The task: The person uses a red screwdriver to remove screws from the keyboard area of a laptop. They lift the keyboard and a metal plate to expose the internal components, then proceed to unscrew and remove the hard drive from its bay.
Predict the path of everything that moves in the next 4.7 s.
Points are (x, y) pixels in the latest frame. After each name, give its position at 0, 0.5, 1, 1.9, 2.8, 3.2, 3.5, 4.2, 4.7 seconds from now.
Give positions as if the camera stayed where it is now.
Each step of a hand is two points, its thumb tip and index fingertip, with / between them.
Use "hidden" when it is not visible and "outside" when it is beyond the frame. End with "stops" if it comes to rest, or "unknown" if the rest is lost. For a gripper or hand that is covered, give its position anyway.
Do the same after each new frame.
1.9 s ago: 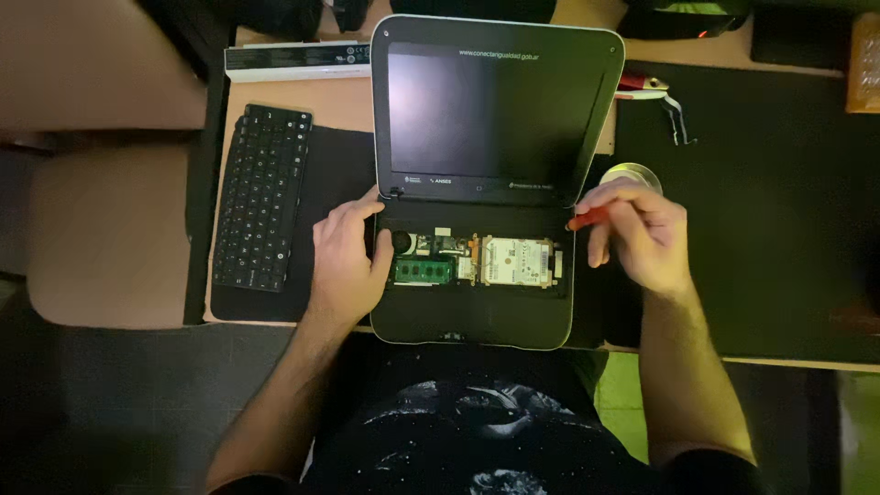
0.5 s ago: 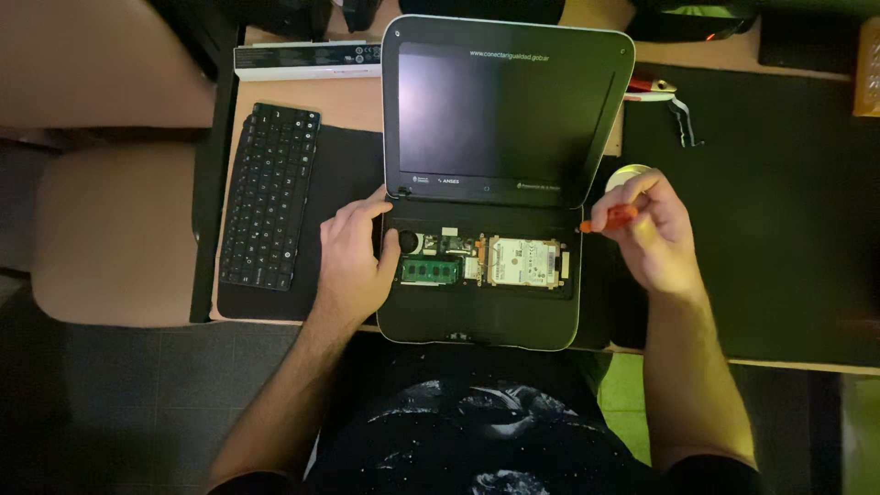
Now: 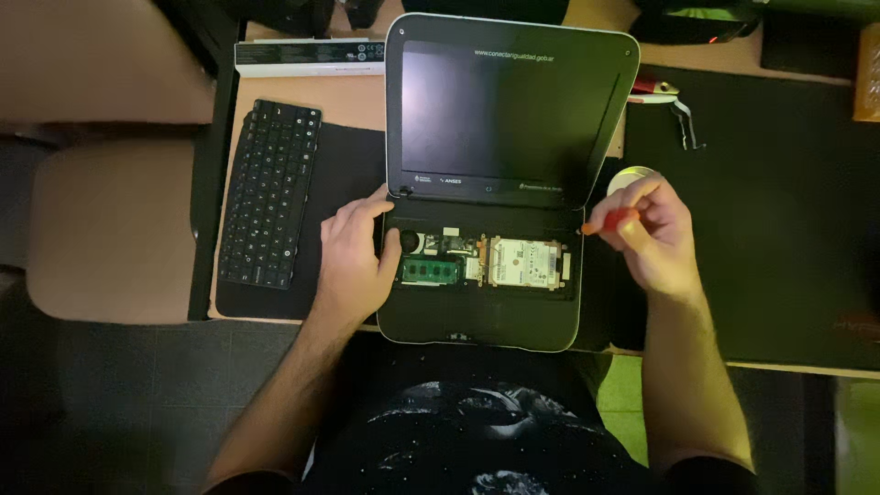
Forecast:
red screwdriver: (610, 223) (602, 222) (602, 221) (609, 214) (601, 211) (619, 207) (692, 190) (708, 187) (624, 245)
right hand: (626, 218)/(624, 208) (624, 207)/(611, 209) (641, 208)/(600, 210) (645, 202)/(607, 189) (584, 214)/(585, 202) (616, 206)/(606, 194) (686, 181)/(691, 179) (669, 180)/(665, 178) (598, 249)/(641, 219)

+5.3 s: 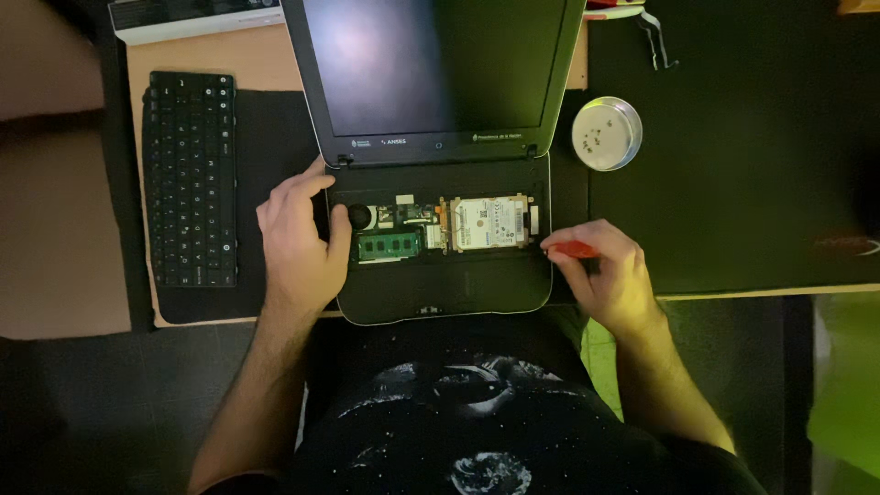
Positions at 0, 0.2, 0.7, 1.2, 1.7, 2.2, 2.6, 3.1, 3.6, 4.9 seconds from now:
red screwdriver: (572, 249) (569, 250) (572, 249) (572, 246) (556, 263) (552, 259) (564, 261) (564, 256) (562, 260) (573, 260)
right hand: (540, 251)/(570, 234) (540, 250)/(569, 235) (536, 248)/(549, 240) (538, 244)/(547, 239) (558, 273)/(543, 251) (571, 259)/(551, 252) (576, 259)/(556, 257) (584, 254)/(575, 249) (586, 253)/(578, 255) (583, 261)/(584, 247)

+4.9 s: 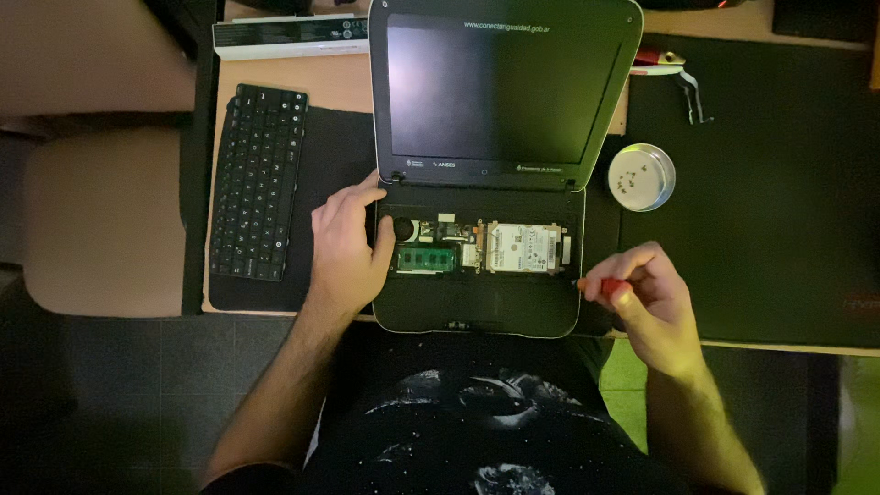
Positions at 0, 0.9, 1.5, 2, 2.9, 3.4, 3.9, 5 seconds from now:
red screwdriver: (604, 287) (600, 287) (604, 290) (590, 284) (604, 273) (633, 265) (705, 196) (520, 258)
right hand: (615, 289)/(614, 277) (634, 275)/(597, 285) (613, 286)/(602, 283) (621, 281)/(588, 280) (572, 274)/(589, 262) (605, 257)/(616, 255) (666, 189)/(671, 183) (493, 265)/(518, 232)

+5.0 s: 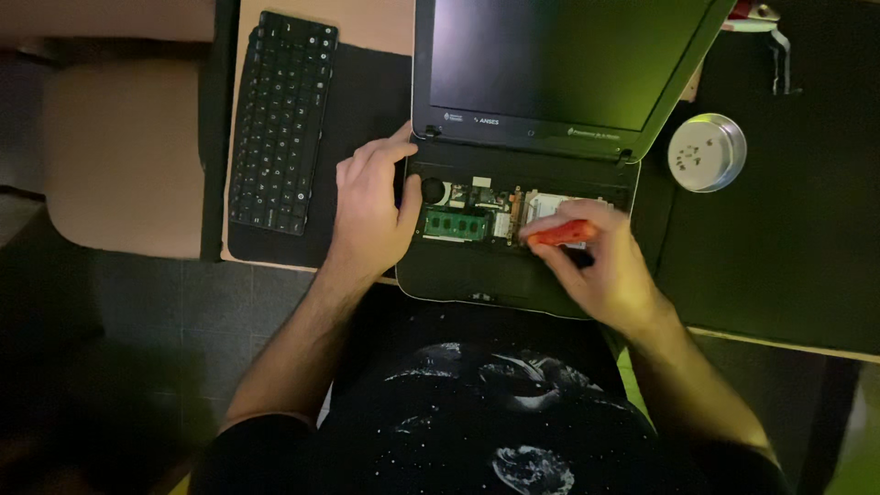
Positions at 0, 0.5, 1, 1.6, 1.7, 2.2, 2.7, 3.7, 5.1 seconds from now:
red screwdriver: (558, 234) (524, 238) (521, 234) (508, 244) (509, 244) (506, 246) (506, 246) (513, 250) (510, 255)
right hand: (527, 239)/(560, 206) (498, 239)/(510, 212) (503, 239)/(512, 210) (499, 249)/(497, 227) (499, 246)/(498, 224) (502, 266)/(507, 252) (527, 239)/(506, 247) (516, 245)/(500, 239) (519, 250)/(491, 255)

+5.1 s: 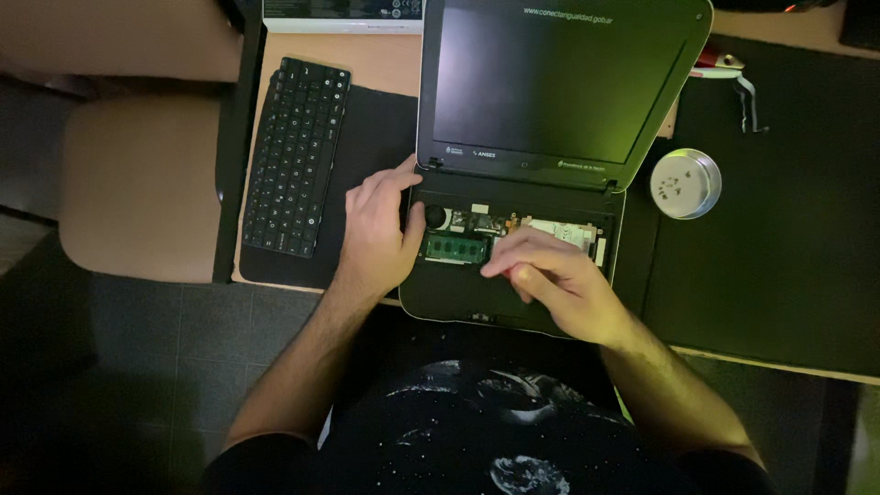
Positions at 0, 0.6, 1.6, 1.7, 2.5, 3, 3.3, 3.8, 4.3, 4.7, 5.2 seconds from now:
red screwdriver: (509, 272) (515, 270) (531, 247) (537, 246) (810, 175) (826, 195) (656, 189) (529, 170) (514, 201) stops
right hand: (517, 267)/(491, 273) (504, 279)/(500, 268) (507, 257)/(502, 230) (513, 252)/(512, 236) (767, 160)/(797, 156) (799, 174)/(816, 162) (604, 199)/(675, 153) (504, 182)/(539, 142) (493, 206)/(520, 177) (493, 205)/(517, 184) (494, 209)/(516, 186)

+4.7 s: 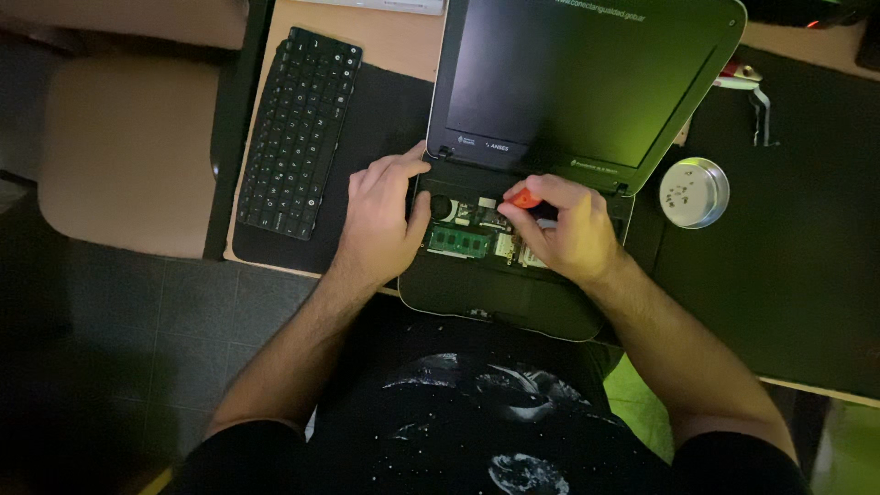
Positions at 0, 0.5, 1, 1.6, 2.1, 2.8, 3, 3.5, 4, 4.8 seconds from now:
right hand: (501, 199)/(529, 179) (502, 203)/(528, 181) (501, 203)/(525, 185) (505, 212)/(509, 190) (517, 197)/(497, 197) (518, 193)/(509, 193) (531, 180)/(517, 166) (522, 183)/(515, 182) (514, 191)/(504, 187) (519, 194)/(510, 194)

